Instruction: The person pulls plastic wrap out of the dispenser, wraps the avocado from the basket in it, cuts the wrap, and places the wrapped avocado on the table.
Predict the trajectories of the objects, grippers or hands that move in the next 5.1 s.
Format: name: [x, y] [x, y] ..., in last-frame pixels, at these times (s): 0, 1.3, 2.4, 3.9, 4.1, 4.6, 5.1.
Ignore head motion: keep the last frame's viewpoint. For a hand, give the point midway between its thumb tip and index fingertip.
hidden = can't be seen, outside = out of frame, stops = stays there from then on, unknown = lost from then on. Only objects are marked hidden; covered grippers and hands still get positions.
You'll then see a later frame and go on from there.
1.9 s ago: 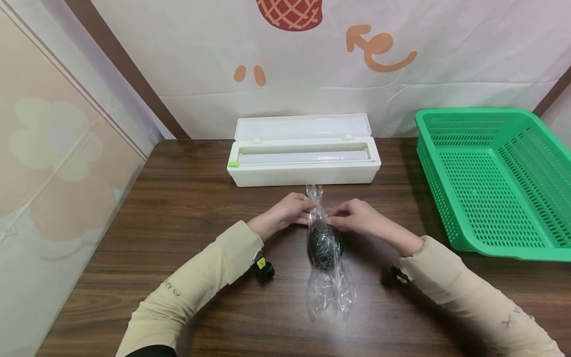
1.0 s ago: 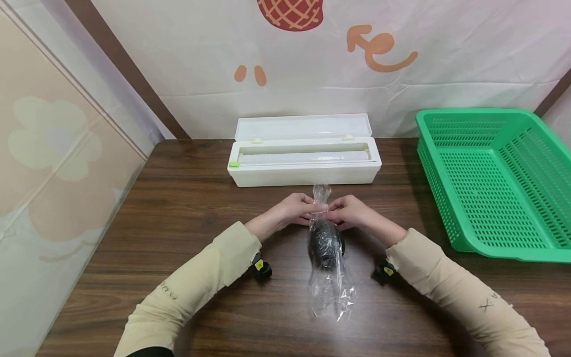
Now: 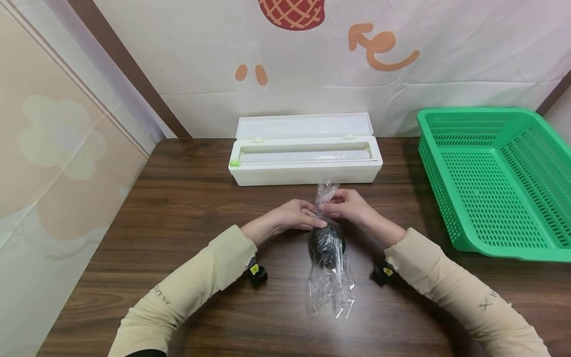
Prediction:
clear plastic wrap sheet: [329, 260] [330, 265] [330, 270] [330, 271] [331, 270] [346, 261] [342, 251]
left hand: [309, 218] [308, 223] [309, 230] [310, 233] [309, 232] [310, 225] [310, 231]
right hand: [310, 205] [314, 222] [315, 230] [314, 236] [314, 236] [318, 237] [323, 235]

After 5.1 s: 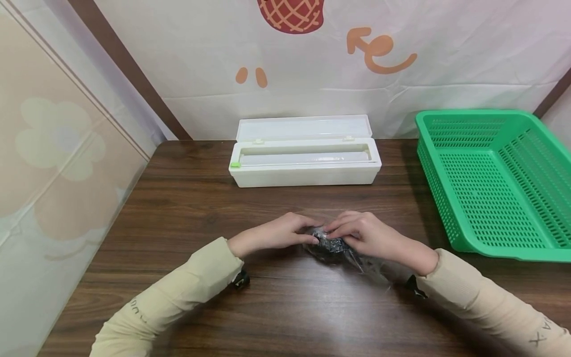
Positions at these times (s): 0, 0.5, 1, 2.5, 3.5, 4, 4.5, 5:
clear plastic wrap sheet: [342, 252] [325, 243] [324, 244] [331, 234] stops
left hand: [310, 232] [308, 238] [308, 237] [310, 236] [311, 239] [316, 231] [313, 217] [316, 213]
right hand: [322, 237] [320, 243] [323, 242] [329, 235] [327, 221] [323, 224] stops

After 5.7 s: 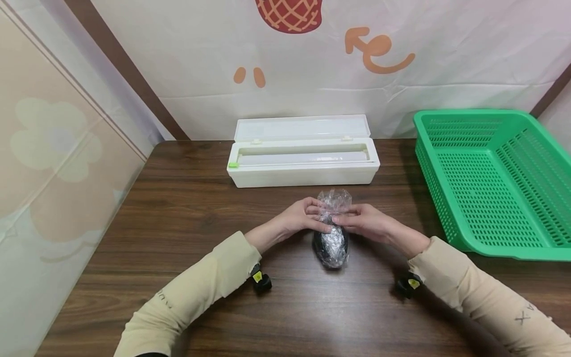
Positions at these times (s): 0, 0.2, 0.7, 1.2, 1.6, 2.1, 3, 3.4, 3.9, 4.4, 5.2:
dark avocado: [331, 244] [331, 244] [330, 243] [330, 241] [330, 243] [329, 245] [329, 245] [328, 242] [326, 236] [328, 231] [327, 225]
clear plastic wrap sheet: [332, 230] [332, 230] [330, 233] [331, 234] [331, 238] [329, 242] [329, 243] [328, 241] [327, 235] [329, 230] [327, 223]
left hand: [315, 217] [315, 218] [313, 217] [315, 221] [316, 221] [316, 223] [316, 226] [316, 237] [315, 231] [318, 229] [315, 222]
right hand: [324, 216] [325, 208] [326, 206] [324, 213] [323, 223] [322, 228] [325, 234] [325, 231] [330, 231] [323, 231] [320, 222]

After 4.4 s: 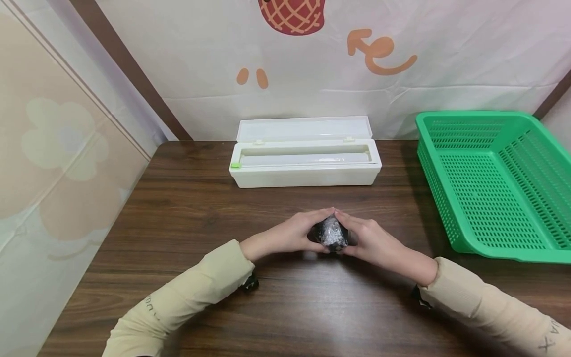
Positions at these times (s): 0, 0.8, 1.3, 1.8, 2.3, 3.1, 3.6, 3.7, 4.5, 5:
dark avocado: [330, 232] [329, 226] [331, 219] [331, 215] [323, 213] [304, 213] stops
clear plastic wrap sheet: [331, 231] [329, 224] [332, 216] [331, 213] [323, 211] [304, 211] stops
left hand: [320, 230] [317, 222] [316, 213] [316, 216] [305, 211] [287, 211] stops
right hand: [324, 231] [322, 223] [324, 216] [323, 213] [319, 208] [301, 206] [297, 211] [297, 211] [297, 210] [303, 205]

